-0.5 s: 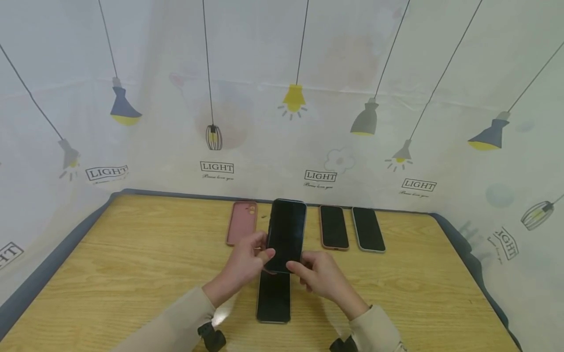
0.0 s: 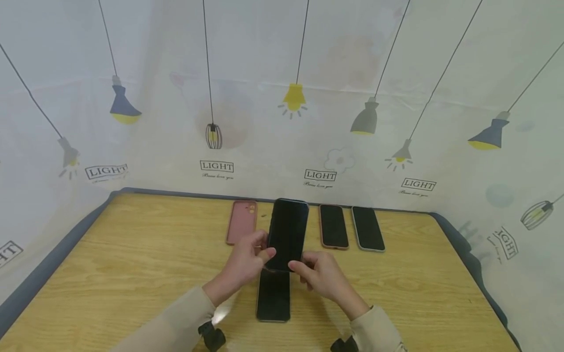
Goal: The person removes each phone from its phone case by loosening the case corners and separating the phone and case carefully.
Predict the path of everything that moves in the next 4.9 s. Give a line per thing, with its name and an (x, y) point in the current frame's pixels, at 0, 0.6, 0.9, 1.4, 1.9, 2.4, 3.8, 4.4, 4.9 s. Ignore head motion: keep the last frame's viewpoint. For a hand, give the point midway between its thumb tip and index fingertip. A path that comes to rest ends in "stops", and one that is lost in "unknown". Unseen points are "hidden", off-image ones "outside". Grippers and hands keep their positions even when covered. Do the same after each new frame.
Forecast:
black-screen smartphone with light edge: (287, 236) (287, 234) (296, 233) (301, 242) (309, 249) (314, 258) (314, 286) stops
black phone case: (286, 236) (285, 234) (275, 230) (274, 223) (275, 216) stops
left hand: (274, 246) (274, 244) (271, 241) (265, 234) (265, 227) (267, 223) stops
right hand: (295, 265) (295, 264) (301, 260) (308, 268) (317, 275) (322, 283) (325, 310) (329, 315) (334, 297)

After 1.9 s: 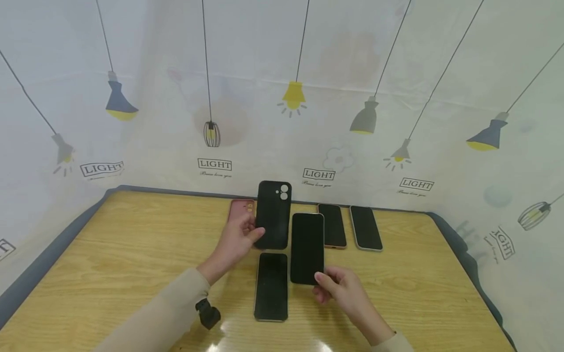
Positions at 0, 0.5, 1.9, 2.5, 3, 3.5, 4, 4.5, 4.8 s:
black-screen smartphone with light edge: (308, 248) (312, 258) (313, 286) stops
left hand: (263, 227) (265, 222) (267, 221) (266, 222) (267, 222) (270, 222) stops
right hand: (315, 275) (320, 283) (323, 309) (327, 315) (332, 296) (329, 271) (329, 258) (328, 252) (326, 252)

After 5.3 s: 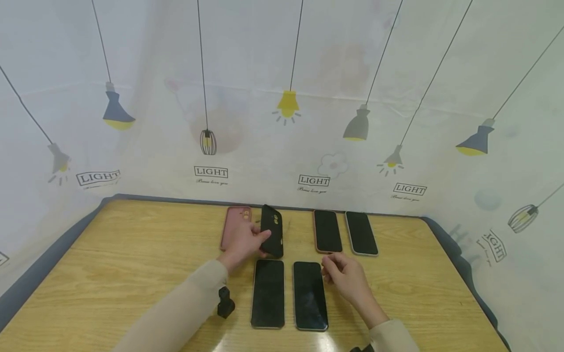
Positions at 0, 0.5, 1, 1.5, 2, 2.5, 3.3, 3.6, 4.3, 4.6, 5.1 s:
right hand: (321, 257) (321, 259) (321, 259) (324, 257) (332, 248) (334, 244) (326, 245) (326, 244) (331, 237) stops

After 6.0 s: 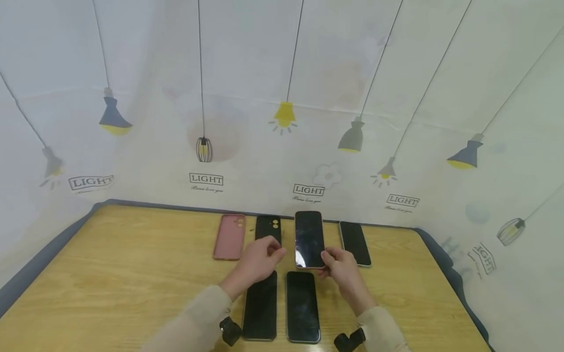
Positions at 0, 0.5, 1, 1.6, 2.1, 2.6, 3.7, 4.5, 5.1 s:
black smartphone: (309, 240) (298, 243) (295, 248) (294, 255) (299, 265) (299, 266) (304, 266) (304, 263) (296, 256)
pink phone case: (309, 241) (298, 244) (295, 249) (294, 255) (299, 265) (299, 266) (304, 266) (304, 263) (296, 256)
left hand: (284, 246) (290, 252) (289, 258) (286, 262) (290, 271) (291, 271) (295, 268) (293, 268) (287, 263)
right hand: (320, 249) (308, 254) (304, 261) (307, 246) (311, 237) (314, 241) (319, 239) (320, 236) (304, 261)

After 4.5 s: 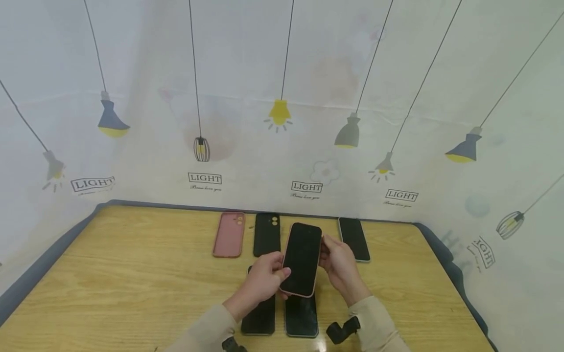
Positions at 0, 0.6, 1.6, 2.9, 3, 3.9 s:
black smartphone: (301, 259) (293, 253) (299, 256) (292, 253) (293, 253) (298, 255)
pink phone case: (301, 259) (293, 253) (299, 256) (292, 253) (293, 253) (296, 254)
left hand: (291, 265) (285, 259) (288, 260) (282, 258) (282, 258) (288, 258)
right hand: (318, 233) (302, 258) (302, 279) (306, 283) (304, 284) (302, 280)

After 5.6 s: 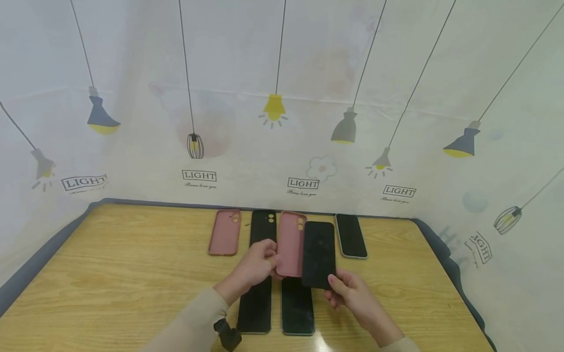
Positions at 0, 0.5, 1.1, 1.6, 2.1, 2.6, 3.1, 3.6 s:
black smartphone: (319, 255) (327, 260) (333, 267) (336, 274) (336, 285) (337, 293) (337, 298) (337, 300)
pink phone case: (291, 244) (291, 236) (295, 231) (297, 226) stops
left hand: (283, 251) (282, 244) (286, 237) (287, 233) stops
right hand: (324, 275) (331, 278) (339, 286) (341, 292) (344, 304) (345, 312) (347, 317) (349, 322)

